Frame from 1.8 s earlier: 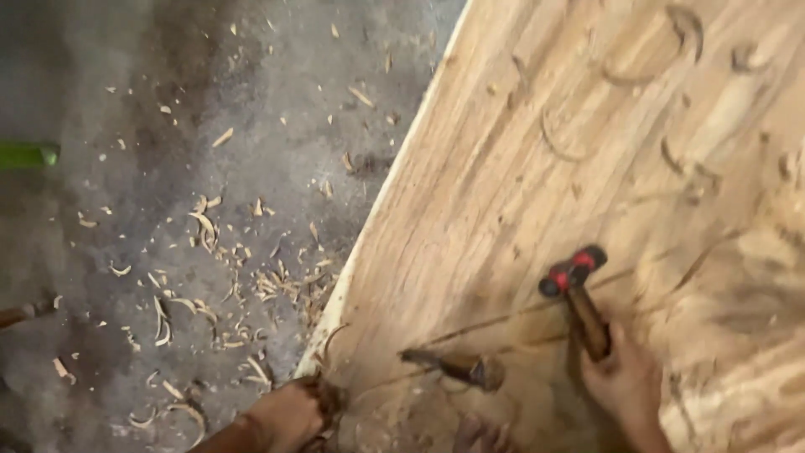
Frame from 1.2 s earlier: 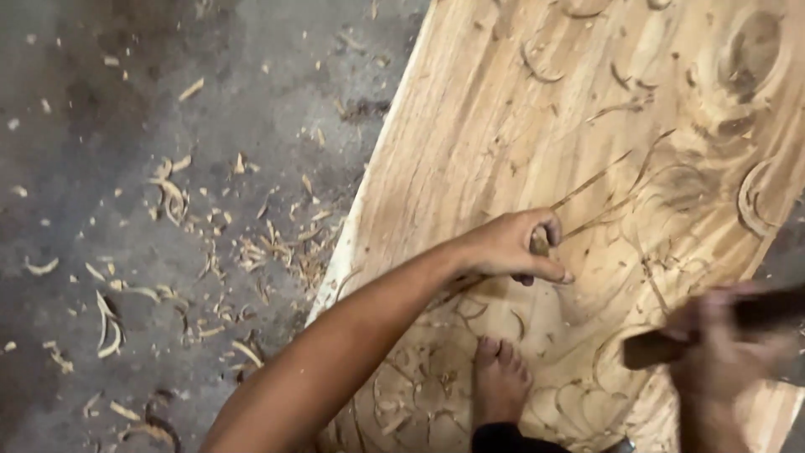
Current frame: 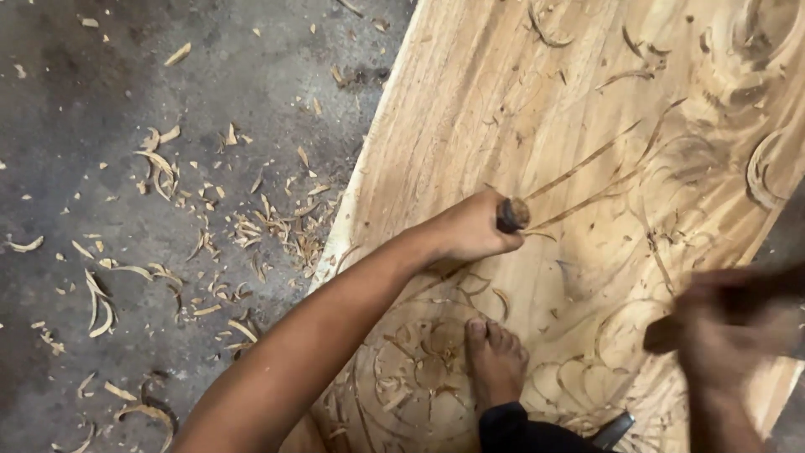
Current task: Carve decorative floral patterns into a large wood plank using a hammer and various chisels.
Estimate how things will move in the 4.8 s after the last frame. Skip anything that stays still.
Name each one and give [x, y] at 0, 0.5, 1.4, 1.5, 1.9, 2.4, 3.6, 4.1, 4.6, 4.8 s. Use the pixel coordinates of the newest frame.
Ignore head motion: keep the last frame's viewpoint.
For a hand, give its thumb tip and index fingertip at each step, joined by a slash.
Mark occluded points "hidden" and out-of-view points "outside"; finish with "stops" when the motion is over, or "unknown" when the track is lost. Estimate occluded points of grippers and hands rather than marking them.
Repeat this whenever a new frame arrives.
red and black ball-peen hammer: [748, 302] [718, 287] [586, 301] [584, 299] [584, 315] [578, 346] [568, 345] [785, 375] [643, 329] [754, 350]
long wooden-handled carving chisel: [475, 239] [469, 247] [320, 258] [332, 275] [363, 244] [397, 238] [514, 258] [504, 257] [498, 259] [489, 253]
left hand: [517, 242]/[501, 242] [513, 251]/[501, 251] [382, 274]/[371, 272] [395, 303]/[406, 284] [422, 301]/[411, 282] [437, 284]/[440, 280] [606, 292]/[575, 275] [577, 274]/[569, 269] [571, 270]/[568, 262] [563, 266]/[555, 260]
right hand: [684, 274]/[693, 288] [653, 286]/[659, 294] [580, 327]/[600, 313] [579, 331]/[601, 315] [578, 347]/[604, 327] [565, 373]/[593, 361] [557, 372]/[583, 354] [739, 360]/[731, 332] [638, 325]/[655, 321] [690, 331]/[713, 323]

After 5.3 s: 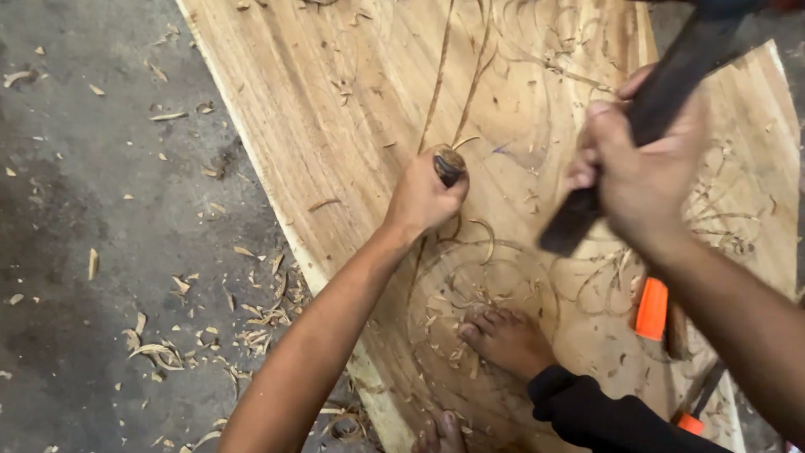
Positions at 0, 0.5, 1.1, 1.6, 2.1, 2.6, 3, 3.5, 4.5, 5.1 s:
red and black ball-peen hammer: [660, 101] [653, 102] [505, 175] [500, 189] [500, 202] [535, 255] [545, 255] [541, 172] [574, 176] [682, 125]
long wooden-handled carving chisel: [431, 199] [424, 201] [411, 210] [403, 221] [406, 231] [354, 227] [397, 206] [412, 211] [397, 225] [406, 224]
left hand: [462, 178]/[457, 176] [453, 178]/[448, 179] [437, 187]/[435, 187] [432, 194]/[428, 194] [435, 210]/[432, 207] [392, 188]/[373, 208] [442, 176]/[421, 191] [440, 189]/[435, 191] [428, 205]/[425, 211] [433, 200]/[430, 200]
right hand: [572, 132]/[596, 108] [588, 110]/[607, 94] [513, 207]/[513, 166] [505, 199]/[507, 170] [496, 227]/[501, 212] [527, 274]/[529, 255] [533, 275]/[533, 260] [534, 186]/[541, 166] [479, 314]/[473, 298] [475, 338]/[464, 323]

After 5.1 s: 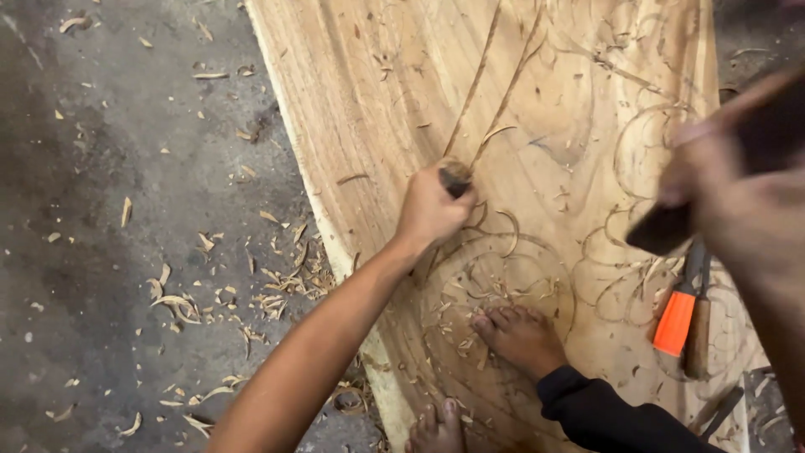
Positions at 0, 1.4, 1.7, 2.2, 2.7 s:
red and black ball-peen hammer: [761, 138] [578, 230] [567, 253] [557, 262] [557, 262]
long wooden-handled carving chisel: [438, 211] [374, 234] [384, 205] [429, 149] [294, 179]
left hand: [469, 190]/[465, 190] [407, 207]/[396, 221] [406, 165]/[401, 170] [427, 126]/[432, 116] [349, 187]/[354, 169]
right hand: [491, 334]/[482, 317] [566, 238]/[571, 224] [554, 275]/[562, 257] [606, 317]/[603, 284] [484, 268]/[460, 240]

